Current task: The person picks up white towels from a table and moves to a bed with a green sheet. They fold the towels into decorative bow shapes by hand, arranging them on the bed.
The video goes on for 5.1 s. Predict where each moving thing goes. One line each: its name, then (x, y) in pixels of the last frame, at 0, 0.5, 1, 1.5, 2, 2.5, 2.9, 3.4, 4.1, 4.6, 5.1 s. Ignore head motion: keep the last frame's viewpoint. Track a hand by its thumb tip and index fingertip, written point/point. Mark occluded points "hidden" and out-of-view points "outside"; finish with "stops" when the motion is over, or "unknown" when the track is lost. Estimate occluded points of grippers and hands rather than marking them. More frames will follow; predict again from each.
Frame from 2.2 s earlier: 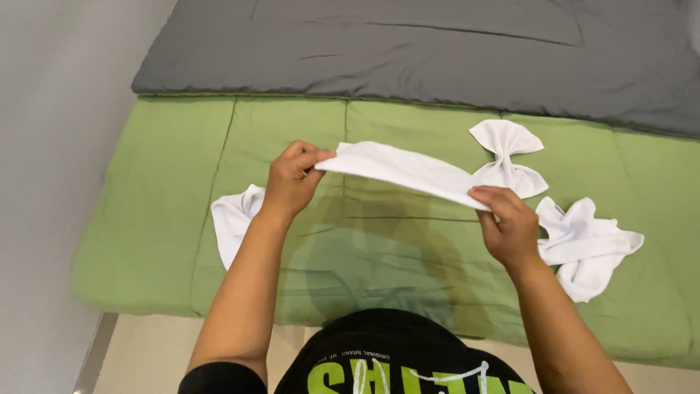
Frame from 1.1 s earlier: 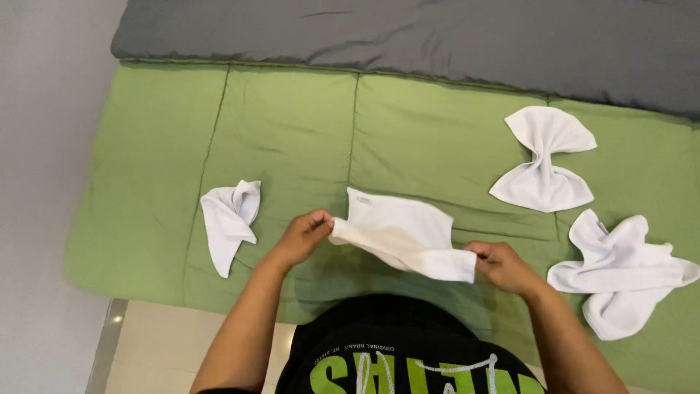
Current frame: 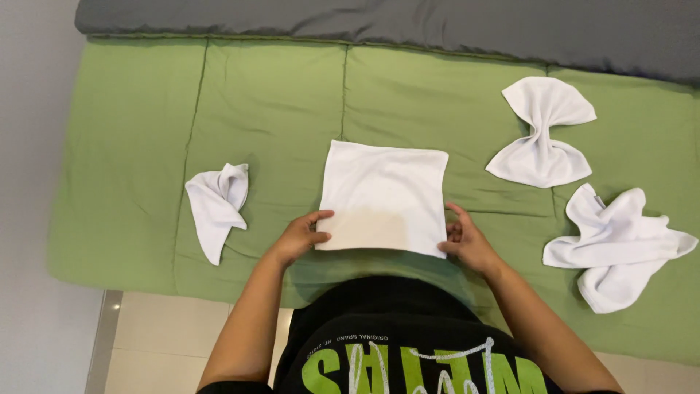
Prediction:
white towel: (384, 199) (388, 202) (388, 206) (388, 208) (387, 211) (388, 212) (387, 213) (388, 215) (388, 213) (389, 215) (384, 219)
left hand: (329, 235)/(332, 213) (342, 206)/(343, 194) (334, 203)/(332, 198) (337, 203)/(328, 202) (337, 210)/(335, 200) (336, 213)/(339, 197) (336, 214)/(337, 196) (336, 214)/(336, 200) (334, 213)/(333, 202) (336, 213)/(333, 205) (329, 214)/(326, 210)
right hand: (441, 244)/(450, 203) (440, 210)/(440, 192) (444, 213)/(446, 206) (441, 206)/(447, 206) (436, 212)/(443, 202) (435, 216)/(433, 191) (435, 219)/(432, 204) (436, 221)/(441, 213) (439, 217)/(445, 210) stops

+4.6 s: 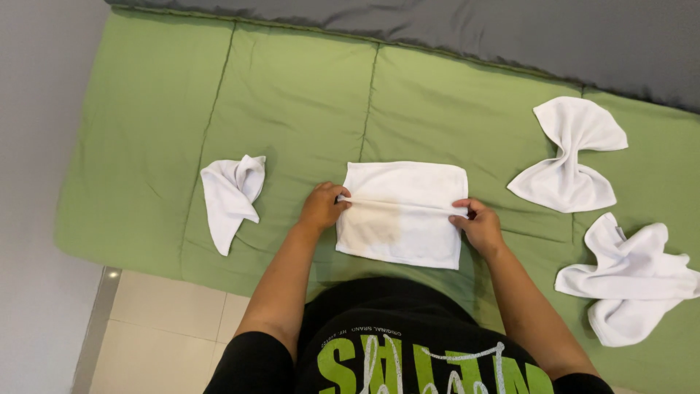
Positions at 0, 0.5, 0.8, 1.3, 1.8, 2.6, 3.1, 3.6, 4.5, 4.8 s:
white towel: (402, 212) (397, 216) (400, 216) (402, 218) (400, 221) (399, 224) (401, 229) (399, 232) stops
left hand: (348, 206)/(346, 197) (342, 206)/(339, 201) (347, 202)/(340, 198) (351, 207)/(347, 201) (347, 208)/(351, 195) (339, 208)/(343, 203) (350, 214)/(355, 203) (349, 205)/(350, 201) (353, 231)/(354, 211) (358, 215)/(354, 210)
right hand: (450, 219)/(454, 210) (450, 217)/(457, 212) (446, 213)/(459, 210) (452, 213)/(460, 209) (453, 221)/(454, 205) (453, 216)/(460, 211) (447, 232)/(447, 217) (451, 221)/(452, 212) (446, 238)/(444, 225) (446, 227)/(451, 226)

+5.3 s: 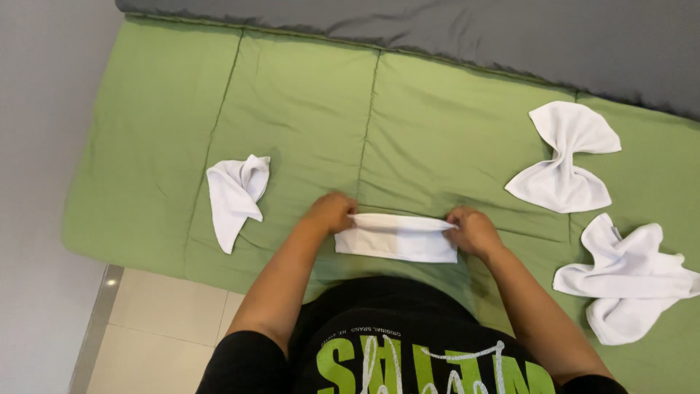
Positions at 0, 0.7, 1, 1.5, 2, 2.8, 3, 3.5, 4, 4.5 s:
white towel: (397, 235) (393, 210) (395, 210) (395, 210) (396, 217) (399, 233) (399, 231) (399, 216) (387, 227) (312, 108)
left hand: (349, 231)/(350, 221) (338, 217)/(342, 212) (343, 208)/(343, 205) (346, 222)/(347, 211) (343, 211)/(344, 204) (350, 235)/(352, 231) (374, 251)/(390, 219) (394, 223)/(402, 212) (375, 250)/(379, 241) (279, 121)/(286, 107)
right hand: (447, 238)/(451, 227) (443, 232)/(444, 224) (442, 222)/(447, 217) (434, 233)/(434, 224) (445, 230)/(442, 217) (449, 241)/(446, 234) (447, 241)/(443, 233) (449, 233)/(445, 222) (417, 238)/(429, 226) (352, 129)/(356, 111)

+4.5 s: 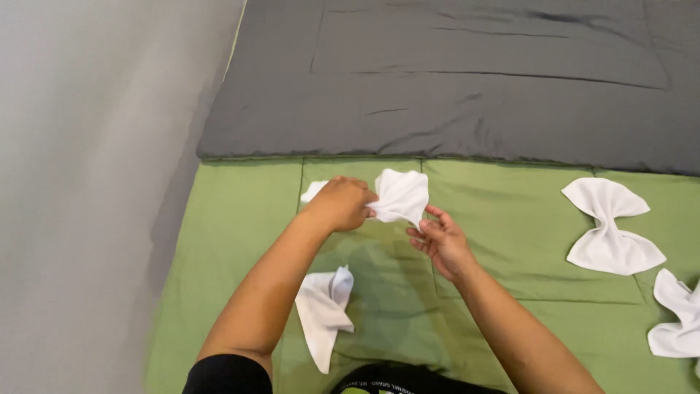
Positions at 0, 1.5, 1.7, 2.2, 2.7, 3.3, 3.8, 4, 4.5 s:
white towel: (374, 202) (361, 182) (360, 182) (361, 178) (363, 177) (382, 191) stops
white towel: (607, 225) (607, 225) (607, 225) (607, 225) (607, 225) (607, 225) (607, 225) (580, 246) (573, 255)
left hand: (371, 216)/(375, 205) (329, 203)/(332, 197) (328, 172)/(321, 164) (346, 154)/(341, 134) (350, 221)/(347, 198) (441, 255)/(441, 253) (564, 253)/(573, 252) (574, 244)/(601, 248) (576, 246)/(570, 247)
right hand: (424, 222)/(423, 208) (367, 185)/(365, 180) (366, 186)/(363, 182) (366, 184)/(363, 177) (374, 195)/(376, 179) (566, 290)/(586, 289) (611, 297)/(633, 295) (608, 306)/(631, 296) (603, 300)/(606, 290)

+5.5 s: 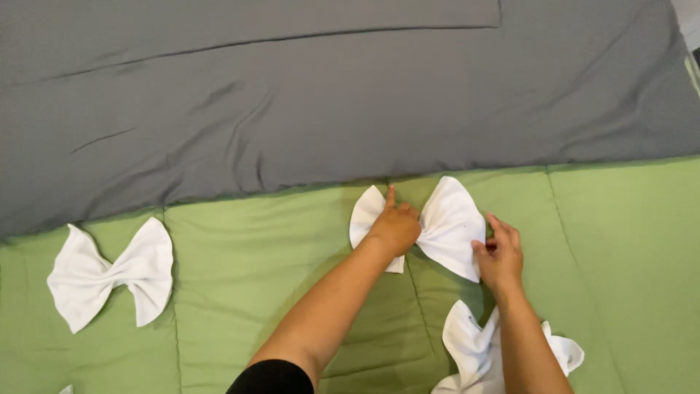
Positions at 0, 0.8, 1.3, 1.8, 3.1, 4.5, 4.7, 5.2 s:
white towel: (419, 232) (423, 229) (426, 234) (427, 276) stops
white towel: (479, 356) (479, 356) (479, 356) (493, 372) outside outside outside outside
left hand: (405, 227)/(405, 227) (408, 237)/(410, 229) (411, 238)/(415, 236) (385, 309)/(398, 270) outside outside outside outside
right hand: (475, 239)/(494, 212) (413, 272)/(408, 253) (389, 286)/(386, 277) (454, 335)/(461, 302) outside outside outside outside

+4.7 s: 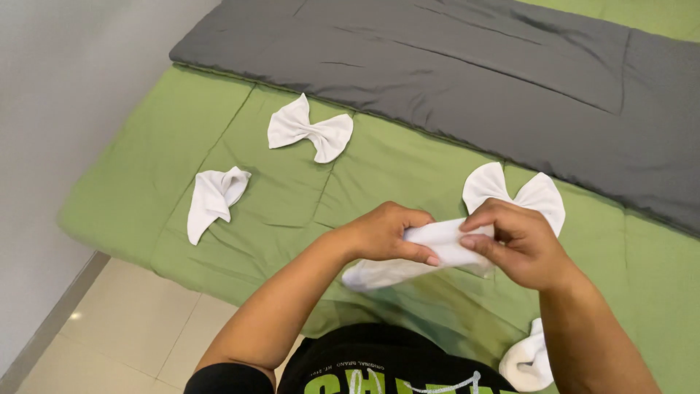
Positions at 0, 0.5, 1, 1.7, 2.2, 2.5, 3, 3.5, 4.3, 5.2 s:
white towel: (432, 248) (442, 186) (390, 253) (379, 246) (393, 249) (393, 251) (390, 256) (385, 257) stops
left hand: (432, 264)/(436, 240) (364, 187)/(371, 180) (323, 300)/(329, 298) (326, 294)/(319, 277) (350, 308)/(346, 278) (341, 293)/(326, 281) (332, 289)/(328, 279) (339, 297)/(343, 292) (339, 291)/(340, 290) (339, 279)/(343, 273)
right hand: (467, 243)/(466, 233) (514, 206)/(515, 197) (427, 306)/(418, 301) (364, 239)/(365, 220) (453, 276)/(455, 242) (465, 256)/(470, 252) (474, 266)/(479, 261) (451, 280)/(447, 275) (447, 277)/(443, 276) (441, 274)/(437, 272)

